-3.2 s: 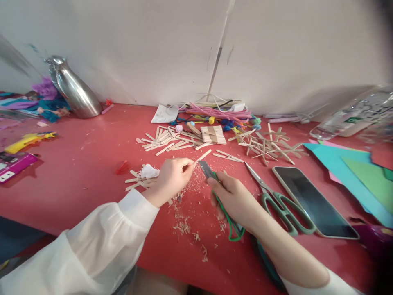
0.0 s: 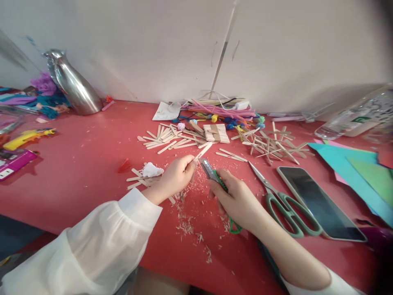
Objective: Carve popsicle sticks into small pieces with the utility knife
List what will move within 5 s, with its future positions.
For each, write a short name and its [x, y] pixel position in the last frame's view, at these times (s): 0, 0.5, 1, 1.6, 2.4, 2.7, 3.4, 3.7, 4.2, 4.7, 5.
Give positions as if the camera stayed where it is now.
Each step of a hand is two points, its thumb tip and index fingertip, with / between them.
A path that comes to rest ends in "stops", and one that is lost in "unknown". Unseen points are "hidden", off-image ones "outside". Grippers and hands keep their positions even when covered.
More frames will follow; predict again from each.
wooden popsicle stick: [203, 152] [205, 158] [204, 160] [191, 146] [202, 154] [200, 153] [203, 152] [202, 153] stops
green utility knife: [220, 184] [220, 193] [224, 192] [228, 181] [225, 176] [226, 176] [221, 194] [220, 196] [217, 184] [217, 184] [223, 179]
left hand: [197, 162]/[193, 173] [198, 165]/[194, 175] [199, 165]/[196, 177] [186, 148]/[190, 161] [195, 160]/[202, 170] [194, 158]/[200, 169] [198, 164]/[198, 173] [196, 166]/[196, 172] [198, 168]/[200, 177] stops
right hand: [208, 183]/[216, 189] [207, 182]/[212, 187] [210, 183]/[215, 190] [218, 171]/[223, 182] [215, 178]/[221, 184] [216, 178]/[223, 185] [207, 181]/[213, 192] [206, 181]/[210, 193] [211, 185]/[217, 191] [209, 183]/[217, 191] [213, 179]/[221, 187]

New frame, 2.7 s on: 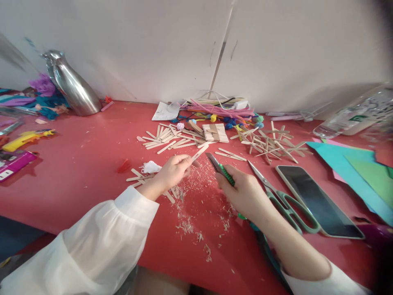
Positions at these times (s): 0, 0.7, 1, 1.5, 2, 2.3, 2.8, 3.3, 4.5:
green utility knife: [225, 175] [220, 194] [219, 195] [216, 184] [216, 183] [222, 178] [225, 176] [222, 177] [222, 176]
left hand: [193, 158]/[199, 168] [198, 163]/[197, 173] [196, 166]/[195, 172] [198, 167]/[199, 176] [197, 162]/[197, 173] [197, 164]/[199, 174] [192, 163]/[200, 169] [194, 164]/[202, 169] [199, 166]/[200, 169]
right hand: [215, 178]/[222, 185] [207, 180]/[213, 192] [206, 180]/[209, 192] [210, 184]/[216, 190] [208, 183]/[216, 191] [213, 178]/[220, 186] [216, 177]/[223, 186] [214, 177]/[221, 184] [212, 178]/[217, 182]

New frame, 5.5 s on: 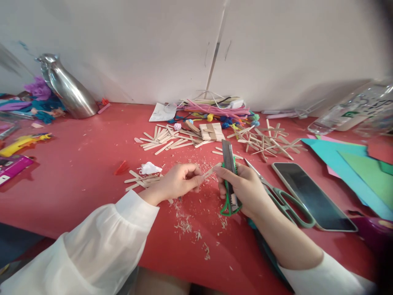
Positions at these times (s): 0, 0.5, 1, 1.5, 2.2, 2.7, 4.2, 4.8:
wooden popsicle stick: [209, 172] [207, 171] [209, 169] [210, 169] [203, 166] [205, 167] [212, 158] [221, 153]
green utility knife: [230, 178] [227, 180] [229, 178] [229, 177] [219, 191] stops
smartphone: [311, 196] [311, 196] [311, 196] [311, 196] [311, 196] [311, 196] [310, 179] [303, 186]
left hand: [209, 177]/[200, 185] [203, 167]/[199, 179] [203, 170]/[200, 178] [205, 173]/[199, 179] [199, 164]/[191, 175] [196, 160]/[188, 172] [204, 158]/[204, 167] [216, 155]/[212, 167]
right hand: [213, 167]/[220, 179] [211, 168]/[218, 180] [213, 165]/[220, 179] [213, 165]/[220, 179] [211, 169]/[210, 162] [218, 165]/[216, 166] [279, 180]/[298, 179] [300, 183]/[309, 179]

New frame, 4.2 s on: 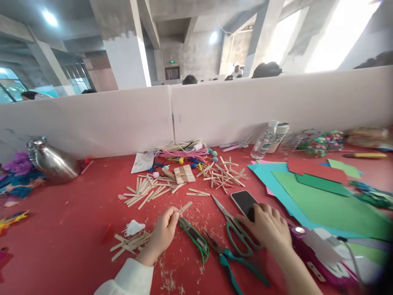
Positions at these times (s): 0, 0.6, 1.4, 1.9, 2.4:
wooden popsicle stick: [184, 208] [189, 203] [186, 202] stops
smartphone: [251, 210] [254, 213] [258, 215] [255, 213] [253, 212]
right hand: [238, 212]/[250, 208] [254, 210]/[259, 204] [235, 228]/[236, 218] [244, 214]/[256, 201] [252, 208]/[257, 200]

